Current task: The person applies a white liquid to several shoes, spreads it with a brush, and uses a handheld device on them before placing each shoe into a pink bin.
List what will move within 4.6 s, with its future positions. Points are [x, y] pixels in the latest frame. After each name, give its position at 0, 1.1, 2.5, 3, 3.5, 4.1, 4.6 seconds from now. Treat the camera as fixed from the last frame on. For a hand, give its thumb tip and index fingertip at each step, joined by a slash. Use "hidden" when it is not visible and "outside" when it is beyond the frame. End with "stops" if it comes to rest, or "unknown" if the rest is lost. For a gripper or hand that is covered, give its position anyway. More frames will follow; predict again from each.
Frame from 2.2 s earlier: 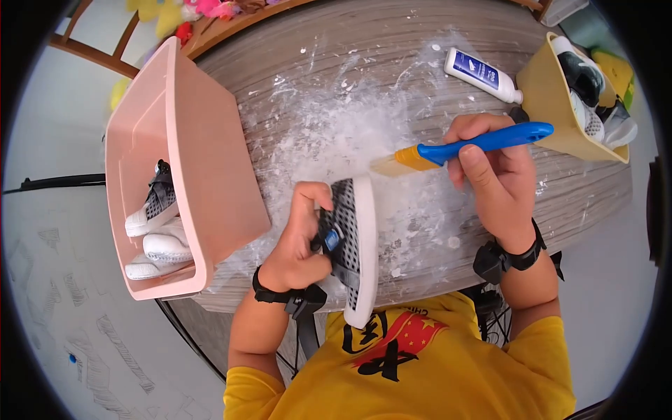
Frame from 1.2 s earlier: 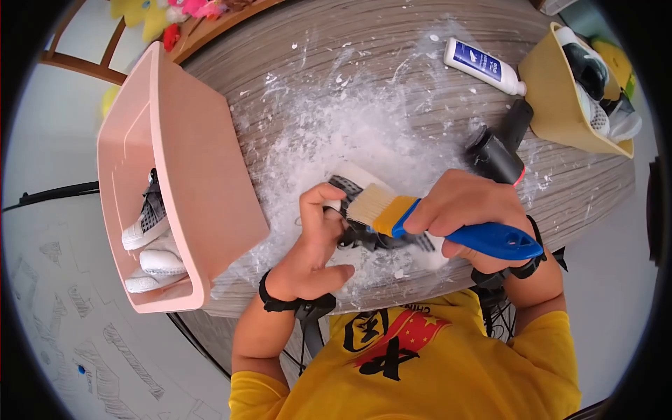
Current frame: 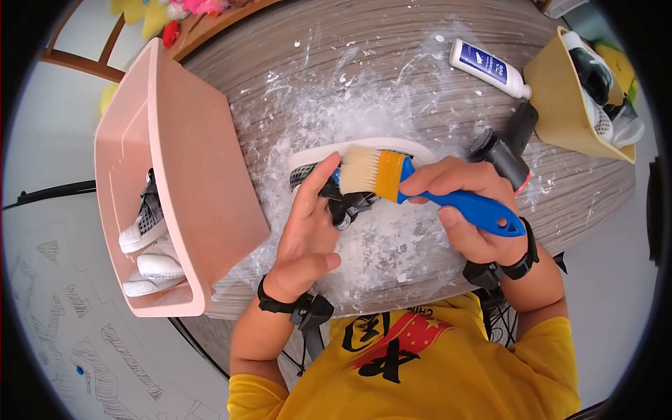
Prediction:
black mesh sneaker with white sole: [341, 184] [354, 188] [309, 155] [298, 152] [304, 154] [289, 174] [300, 215]
blue-handled paintbrush: [425, 188] [424, 190] [402, 184] [404, 225] [430, 182] [408, 232] [436, 223]
left hand: [335, 266]/[337, 153] [310, 271]/[344, 169] [293, 219]/[288, 145] [282, 218]/[266, 140] [283, 222]/[272, 143] [272, 212]/[275, 162] [275, 228]/[293, 182]
right hand: [439, 212]/[432, 184] [449, 222]/[453, 196] [430, 219]/[425, 219] [436, 246]/[426, 251] [457, 225]/[454, 227] [436, 253]/[434, 260] [450, 225]/[449, 230]

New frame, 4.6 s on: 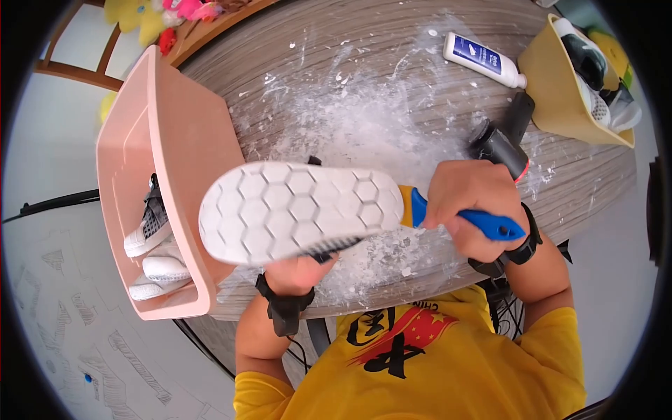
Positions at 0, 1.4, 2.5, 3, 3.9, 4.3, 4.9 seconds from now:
black mesh sneaker with white sole: [301, 212] [369, 270] [381, 258] [383, 255] [393, 247] stops
blue-handled paintbrush: [436, 213] [465, 188] [449, 176] [452, 177] [452, 157] [446, 164] [431, 166]
left hand: [277, 226]/[293, 179] [330, 263]/[348, 251] [342, 258]/[362, 241] [347, 255]/[366, 240] [355, 262]/[385, 244] [355, 262]/[388, 226] [365, 264]/[392, 234]
right hand: [450, 215]/[449, 219] [535, 164]/[492, 144] [515, 148]/[474, 135] [501, 128]/[472, 128] [494, 161]/[482, 135] [472, 170]/[463, 145] [446, 181]/[440, 158]

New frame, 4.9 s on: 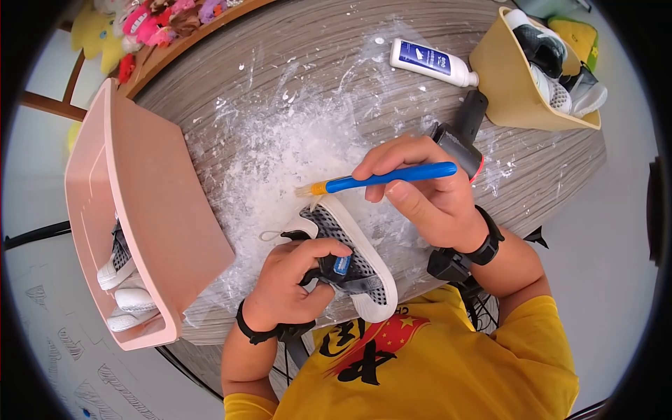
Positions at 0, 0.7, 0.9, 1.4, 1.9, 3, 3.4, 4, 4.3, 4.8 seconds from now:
blue-handled paintbrush: [370, 180] [359, 195] [359, 195] [399, 193] [368, 195] [391, 201] [387, 189] [382, 161] [369, 190] [425, 187]
left hand: [322, 280]/[344, 249] [325, 282]/[347, 252] [322, 282]/[348, 253] [321, 280]/[347, 254] [322, 281]/[347, 254] [320, 278]/[319, 213] [320, 279]/[295, 197] [322, 284]/[365, 265] [325, 282]/[364, 275] [324, 281]/[361, 269]
right hand: [387, 193]/[379, 170] [381, 213]/[367, 190] [378, 215]/[368, 194] [447, 177]/[421, 163] [403, 200]/[387, 175] [419, 173]/[398, 163] [408, 161]/[393, 153] [418, 175]/[413, 145] [403, 207]/[395, 182] [467, 169]/[435, 149]

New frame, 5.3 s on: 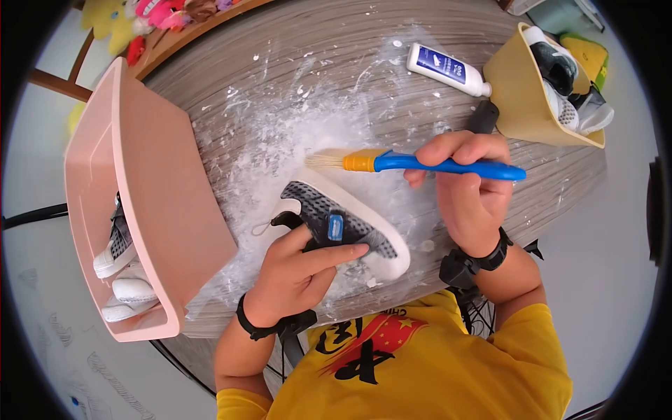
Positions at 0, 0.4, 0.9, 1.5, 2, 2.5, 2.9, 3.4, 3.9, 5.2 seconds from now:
black mesh sneaker with white sole: [341, 223] [322, 183] [311, 174] [295, 160] [300, 163] [307, 166] [282, 150] [281, 153] [284, 155] [254, 162]
blue-handled paintbrush: [412, 162] [380, 203] [427, 169] [404, 164] [414, 159] [382, 177] [384, 180] [419, 148] [413, 189] [339, 202]
left hand: [324, 263]/[361, 249] [327, 266]/[362, 247] [318, 275]/[341, 239] [308, 268]/[282, 173] [298, 264]/[288, 191] [303, 260]/[281, 175] [280, 256]/[252, 166] [274, 260]/[248, 164] [234, 249]/[247, 166] [258, 213]/[240, 169]
right hand: [466, 182]/[463, 148] [415, 232]/[419, 197] [464, 204]/[484, 179] [442, 200]/[455, 174] [450, 197]/[462, 171] [419, 209]/[419, 174] [422, 201]/[420, 169] [449, 188]/[457, 171] [449, 235]/[461, 232] [382, 250]/[376, 234]

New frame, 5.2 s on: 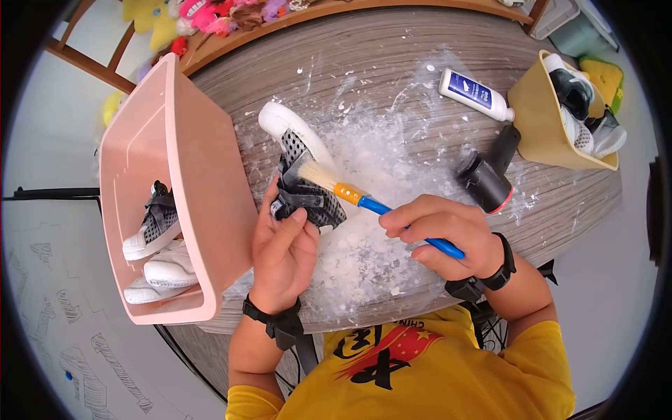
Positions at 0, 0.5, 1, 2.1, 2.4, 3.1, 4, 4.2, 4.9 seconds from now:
black mesh sneaker with white sole: [299, 168] [302, 167] [307, 166] [315, 266] [358, 295] [326, 309] [300, 187] [300, 174] [312, 163]
blue-handled paintbrush: [378, 208] [411, 219] [394, 217] [430, 206] [433, 208] [424, 211] [416, 189] [413, 194] [426, 172]
left hand: [300, 214]/[284, 173] [303, 217]/[287, 174] [294, 224]/[285, 175] [294, 251]/[303, 216] [317, 286]/[317, 273] [301, 293]/[286, 285] [315, 282]/[285, 190] [311, 277]/[266, 175] [339, 285]/[298, 172]
right hand: [412, 253]/[409, 238] [478, 246]/[451, 230] [463, 234]/[439, 226] [470, 183]/[457, 186] [510, 164]/[468, 175] [457, 147]/[440, 162] [450, 153]/[434, 173] [451, 154]/[434, 178] [483, 165]/[469, 167]

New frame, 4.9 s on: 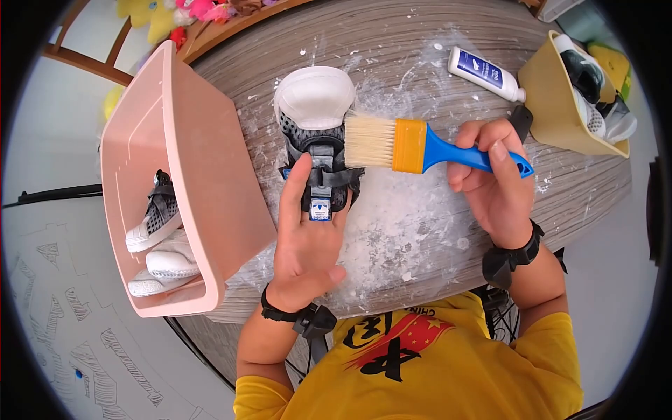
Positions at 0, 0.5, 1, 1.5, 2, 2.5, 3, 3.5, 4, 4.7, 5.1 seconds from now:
black mesh sneaker with white sole: [317, 142] [310, 139] [307, 138] [309, 137] [331, 153] [294, 188] [378, 298] [392, 272] [390, 265] [399, 259] [396, 251]
blue-handled paintbrush: [439, 150] [420, 155] [445, 146] [419, 174] [431, 204] [426, 217] [438, 190] [444, 193] [445, 193] [437, 159] [471, 174]
left hand: [348, 271]/[303, 152] [323, 250]/[295, 149] [308, 248]/[290, 148] [303, 252]/[291, 148] [285, 219]/[308, 157] [273, 229]/[291, 170] [339, 291]/[342, 300] [345, 271]/[369, 277] [348, 266]/[373, 268] [359, 271]/[381, 281] [355, 263]/[380, 262]
right hand: [499, 143]/[484, 145] [470, 145]/[455, 144] [494, 143]/[483, 143] [463, 166]/[454, 167] [464, 192]/[463, 196] [446, 204]/[449, 204] [484, 151]/[457, 159] [527, 176]/[481, 160] [495, 139]/[470, 138] [476, 161]/[461, 143] [536, 143]/[503, 134]

